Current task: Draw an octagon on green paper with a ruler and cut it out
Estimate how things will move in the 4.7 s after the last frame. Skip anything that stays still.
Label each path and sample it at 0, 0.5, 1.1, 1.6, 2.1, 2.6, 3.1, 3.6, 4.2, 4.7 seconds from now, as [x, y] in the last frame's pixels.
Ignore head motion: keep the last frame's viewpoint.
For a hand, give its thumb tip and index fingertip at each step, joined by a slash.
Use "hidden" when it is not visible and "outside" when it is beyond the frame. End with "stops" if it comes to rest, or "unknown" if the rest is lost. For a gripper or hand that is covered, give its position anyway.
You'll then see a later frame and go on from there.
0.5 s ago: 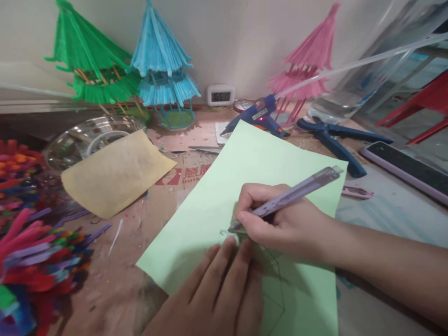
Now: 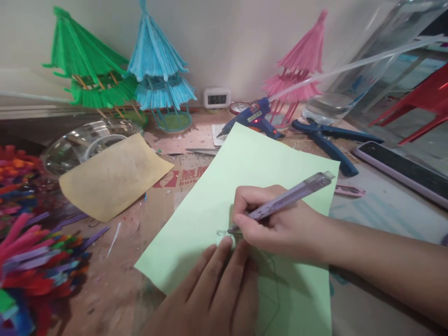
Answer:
light green paper sheet: [245, 222] [245, 222] [245, 222] [245, 222] [245, 222] [243, 231] [239, 229] [241, 227] [263, 255] [256, 266]
small clear ruler: [238, 239] [243, 239] [245, 238] [243, 238] [242, 239] [242, 281] [235, 287] [208, 279] [192, 258] [200, 257]
purple mechanical pencil: [283, 200] [285, 193] [286, 192] [264, 184] [250, 178] [331, 168] [301, 182] [314, 174] [359, 217] [323, 241]
right hand: [240, 221]/[246, 229] [251, 218]/[264, 227] [257, 222]/[274, 226] [241, 206]/[246, 203] [212, 186]/[212, 189] [297, 173]/[294, 158] [286, 174]/[285, 158] [291, 168]/[291, 154] [352, 206]/[366, 210] [297, 240]/[293, 236]

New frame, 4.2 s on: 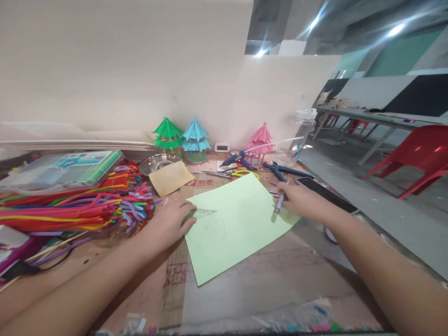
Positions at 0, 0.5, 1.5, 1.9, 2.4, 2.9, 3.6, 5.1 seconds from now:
light green paper sheet: [236, 222] [231, 227] [245, 242] [247, 230] stops
small clear ruler: [202, 213] [205, 214] [222, 228] [227, 219] [222, 216] [226, 215] stops
purple mechanical pencil: [279, 203] [259, 210] [250, 234] [248, 223] [244, 202] [247, 200] stops
left hand: [195, 220]/[195, 210] [197, 221]/[197, 211] [207, 236]/[210, 233] [212, 230]/[217, 227] [217, 234]/[223, 229] [218, 237]/[227, 223] stops
right hand: [277, 199]/[279, 199] [249, 210]/[247, 208] [237, 238]/[230, 216] [234, 224]/[232, 210] [224, 191]/[226, 201] [227, 190]/[229, 197] stops

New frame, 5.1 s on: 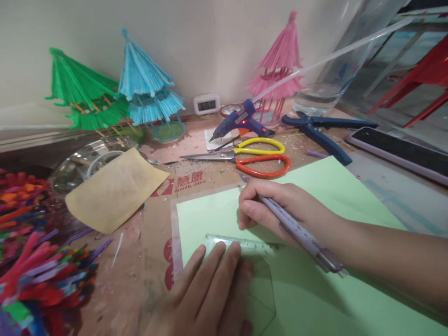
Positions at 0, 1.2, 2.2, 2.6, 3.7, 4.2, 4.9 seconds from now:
small clear ruler: [243, 245] [243, 245] [244, 244] [240, 244] [231, 244] [235, 244] [239, 245]
purple mechanical pencil: [298, 230] [301, 225] [313, 216] [294, 227] [277, 212] [288, 206] [310, 221]
right hand: [236, 206]/[244, 219] [235, 202]/[238, 214] [243, 201]/[230, 212] [240, 227]/[231, 226] [231, 234]/[233, 241] [244, 230]/[252, 241] [255, 239]/[276, 249]

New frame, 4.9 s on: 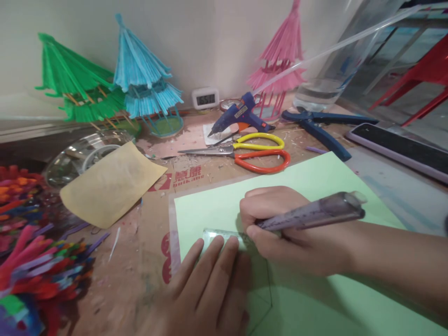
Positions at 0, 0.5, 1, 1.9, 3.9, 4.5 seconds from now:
light green paper sheet: [286, 263] [286, 263] [286, 263] [292, 310] outside outside
small clear ruler: [237, 239] [250, 272] hidden hidden hidden hidden
purple mechanical pencil: [308, 215] [273, 167] [260, 181] [353, 112] [263, 226] [284, 331]
left hand: [229, 298]/[242, 258] [249, 311]/[244, 302] [182, 248]/[173, 226] [172, 206]/[164, 185] [21, 157]/outside unknown
right hand: [252, 233]/[273, 242] [239, 187]/[242, 193] [223, 218]/[216, 197] [350, 141]/[344, 131] [293, 250]/[275, 244] outside/[269, 292]

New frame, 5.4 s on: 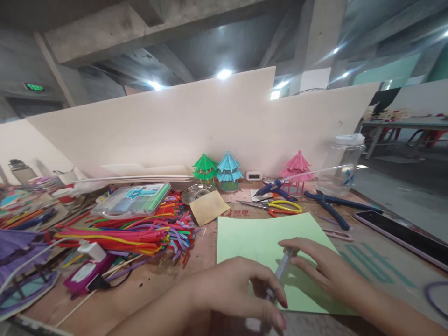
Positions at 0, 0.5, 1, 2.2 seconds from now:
purple mechanical pencil: [278, 275] hidden hidden [204, 231]
tan sandpaper sheet: [209, 207] [209, 207] [209, 207] [204, 181]
right hand: [287, 253]/[275, 245] [291, 245]/[280, 241] [289, 249]/[278, 245] [290, 250]/[276, 245]

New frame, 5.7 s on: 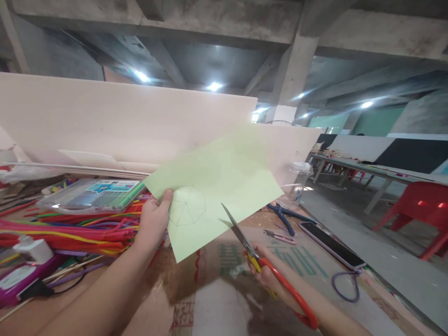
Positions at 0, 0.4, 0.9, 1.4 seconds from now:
light green paper sheet: [214, 187] [212, 185] [212, 187] [223, 202]
right hand: [261, 265]/[240, 257] [261, 268]/[237, 260] [252, 266]/[240, 266] [263, 266]/[238, 269]

